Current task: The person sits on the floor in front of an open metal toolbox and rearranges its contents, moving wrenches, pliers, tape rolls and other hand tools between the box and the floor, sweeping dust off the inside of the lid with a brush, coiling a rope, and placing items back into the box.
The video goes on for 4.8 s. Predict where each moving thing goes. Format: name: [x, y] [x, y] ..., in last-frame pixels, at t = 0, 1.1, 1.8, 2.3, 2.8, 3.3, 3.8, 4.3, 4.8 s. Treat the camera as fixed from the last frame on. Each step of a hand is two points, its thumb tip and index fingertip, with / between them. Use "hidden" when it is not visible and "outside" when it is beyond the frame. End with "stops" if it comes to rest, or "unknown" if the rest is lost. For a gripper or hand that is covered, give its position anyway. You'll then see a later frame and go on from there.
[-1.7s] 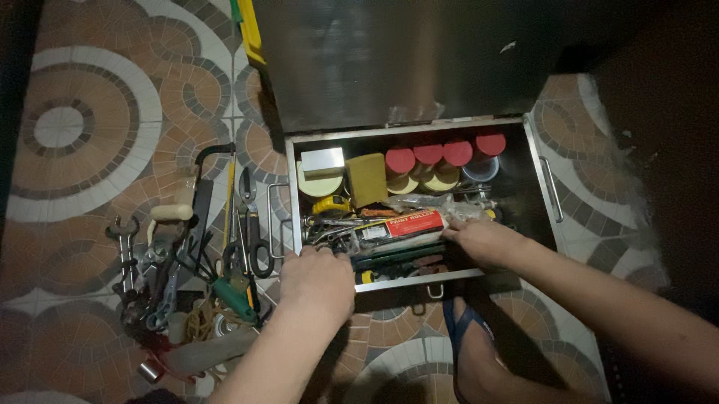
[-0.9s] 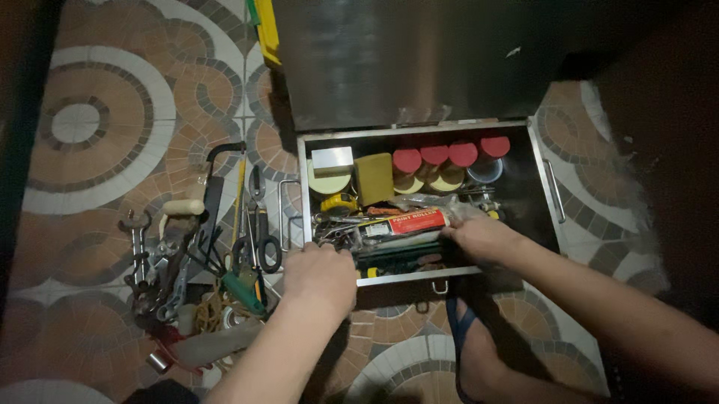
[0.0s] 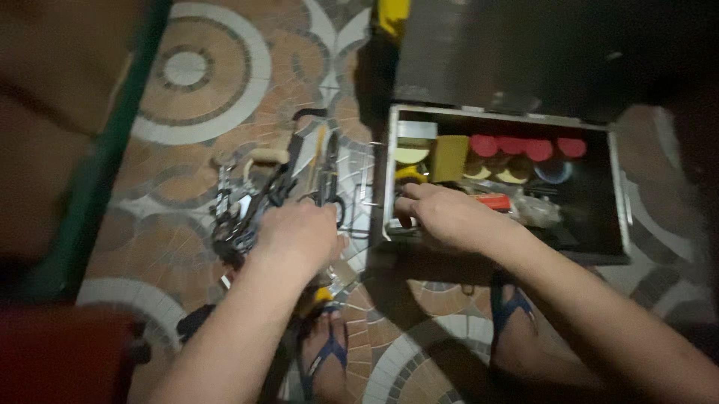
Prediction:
green-handled hand rake: hidden [302, 233] [307, 222] [299, 217] [473, 207] [472, 227] [456, 238] hidden hidden
left hand: [342, 244]/[322, 224] [244, 233]/[219, 233] [244, 232]/[228, 231] [291, 226]/[259, 218] [385, 204]/[359, 192] [417, 221]/[406, 214] [410, 224]/[400, 214] [399, 226]/[383, 215] [324, 227]/[298, 213]
right hand: [421, 230]/[398, 206] [311, 237]/[327, 228] [310, 239]/[323, 235] [302, 228]/[307, 226] [494, 215]/[491, 212] [493, 231]/[491, 220] [471, 244]/[466, 237] [484, 236]/[472, 229] [414, 272]/[395, 276]

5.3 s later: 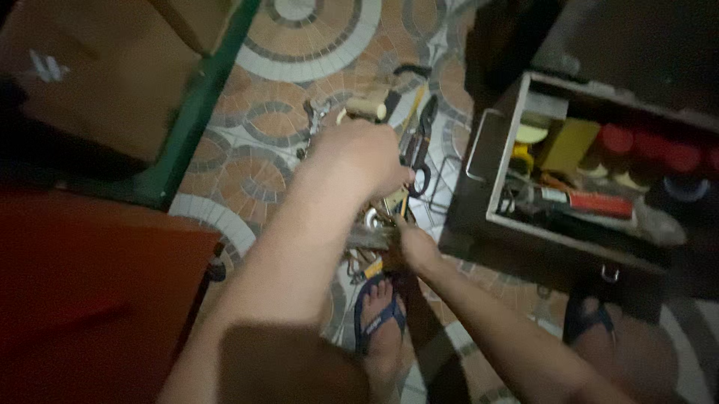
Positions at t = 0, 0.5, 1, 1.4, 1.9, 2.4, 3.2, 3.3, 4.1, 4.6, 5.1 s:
clear plastic bag with a flat metal part: [371, 238] [380, 234] [384, 232] [425, 208] [469, 191] [449, 195] [445, 201] [444, 203] [462, 206] [505, 207] [556, 181]
left hand: [407, 180]/[373, 162] [408, 180]/[378, 159] [408, 187]/[382, 170] [400, 220]/[405, 174] [450, 217]/[431, 198] [460, 173]/[452, 176] [428, 181]/[410, 197] [424, 181]/[405, 194] [399, 199]/[437, 176] [520, 202]/[535, 193] [544, 176]/[536, 156]
right hand: [398, 239]/[397, 227] [398, 237]/[407, 235] [401, 231]/[406, 230] [445, 209]/[436, 205] [550, 149]/[520, 146] [462, 232]/[466, 199] [471, 230]/[473, 217] [475, 236]/[473, 215] [508, 210]/[509, 202] [581, 188]/[558, 149] [575, 173]/[561, 171]

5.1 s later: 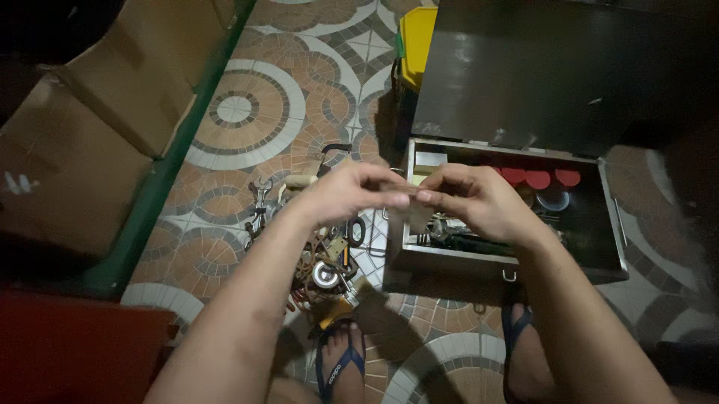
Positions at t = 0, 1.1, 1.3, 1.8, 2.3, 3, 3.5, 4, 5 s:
clear plastic bag with a flat metal part: [409, 204] [467, 197] [516, 214] [571, 217] [570, 256] [547, 255] [531, 255] stops
black-handled tin snips: [355, 224] [355, 224] [355, 224] [355, 224] [355, 224] [355, 224] [355, 224] [355, 224] [295, 174]
left hand: [406, 204]/[407, 194] [434, 196]/[424, 185] [459, 218]/[446, 191] [522, 203]/[516, 199] [562, 245]/[548, 252] [478, 238]/[468, 222] [316, 234]/[311, 226] [339, 263]/[326, 238] [344, 283]/[330, 263]
right hand: [424, 199]/[421, 200] [498, 218]/[487, 211] [564, 219]/[548, 208] [606, 222]/[598, 219] [601, 257]/[605, 265] [564, 241]/[537, 231] [404, 273]/[374, 270] [353, 238]/[355, 237] [344, 224]/[359, 236]

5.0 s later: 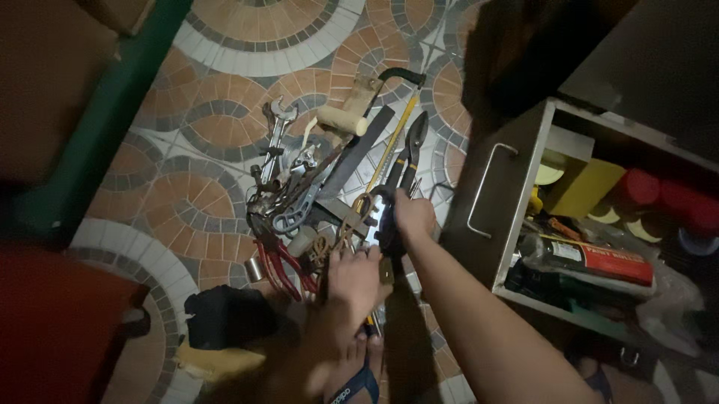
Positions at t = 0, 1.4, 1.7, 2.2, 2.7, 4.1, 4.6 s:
black-handled tin snips: [404, 171] [406, 164] [400, 170] [433, 186] outside outside outside
left hand: [389, 287]/[372, 253] [371, 246]/[358, 248] [370, 250]/[355, 252] [397, 231]/[367, 181] outside [689, 261]/[690, 226] [659, 242]/[681, 226]
right hand: [394, 193]/[408, 210] [378, 209]/[401, 214] [389, 192]/[405, 206] [443, 253]/[456, 251] outside outside outside

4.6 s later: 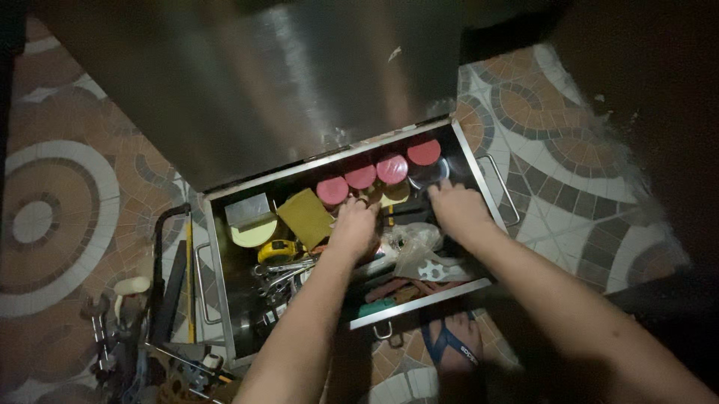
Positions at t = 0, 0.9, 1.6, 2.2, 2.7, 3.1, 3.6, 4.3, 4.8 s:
rusty flat metal tool: hidden hidden hidden hidden hidden hidden [157, 381] [191, 354] [108, 370]
left hand: [371, 226]/[377, 204] [365, 219]/[371, 198] [365, 222]/[364, 201] [264, 280]/[250, 252] outside outside outside outside/[145, 391] [83, 403]/[77, 395]
right hand: [442, 203]/[439, 193] [438, 171]/[431, 163] [431, 181]/[427, 175] [386, 202]/[366, 182] [266, 313]/[231, 284] outside/[115, 381] outside [215, 367]/[227, 351] [162, 373]/[171, 344]

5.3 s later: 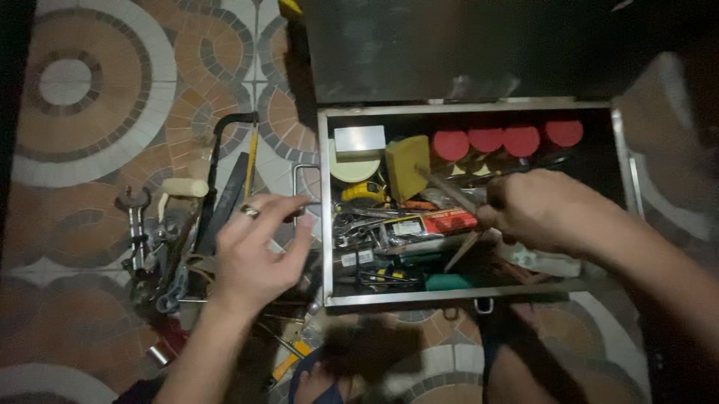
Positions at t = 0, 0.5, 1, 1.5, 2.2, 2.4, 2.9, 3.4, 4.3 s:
rusty flat metal tool: [458, 208] [371, 221] [346, 218] [354, 204] hidden hidden hidden [359, 202] [359, 202]
left hand: [305, 217]/[302, 202] [304, 211]/[303, 196] [300, 216]/[296, 201] [300, 222]/[298, 207] [310, 232]/[305, 215] [311, 232]/[307, 215] [308, 234]/[301, 217] [296, 236]/[290, 216] [264, 249]/[259, 232]
right hand: [480, 216]/[506, 228] [380, 228]/[383, 247] [346, 229]/[336, 244] [354, 212]/[359, 222] [346, 209]/[346, 200] [346, 207]/[339, 199] [351, 208]/[342, 187] [446, 220]/[424, 198] [427, 256]/[396, 226]

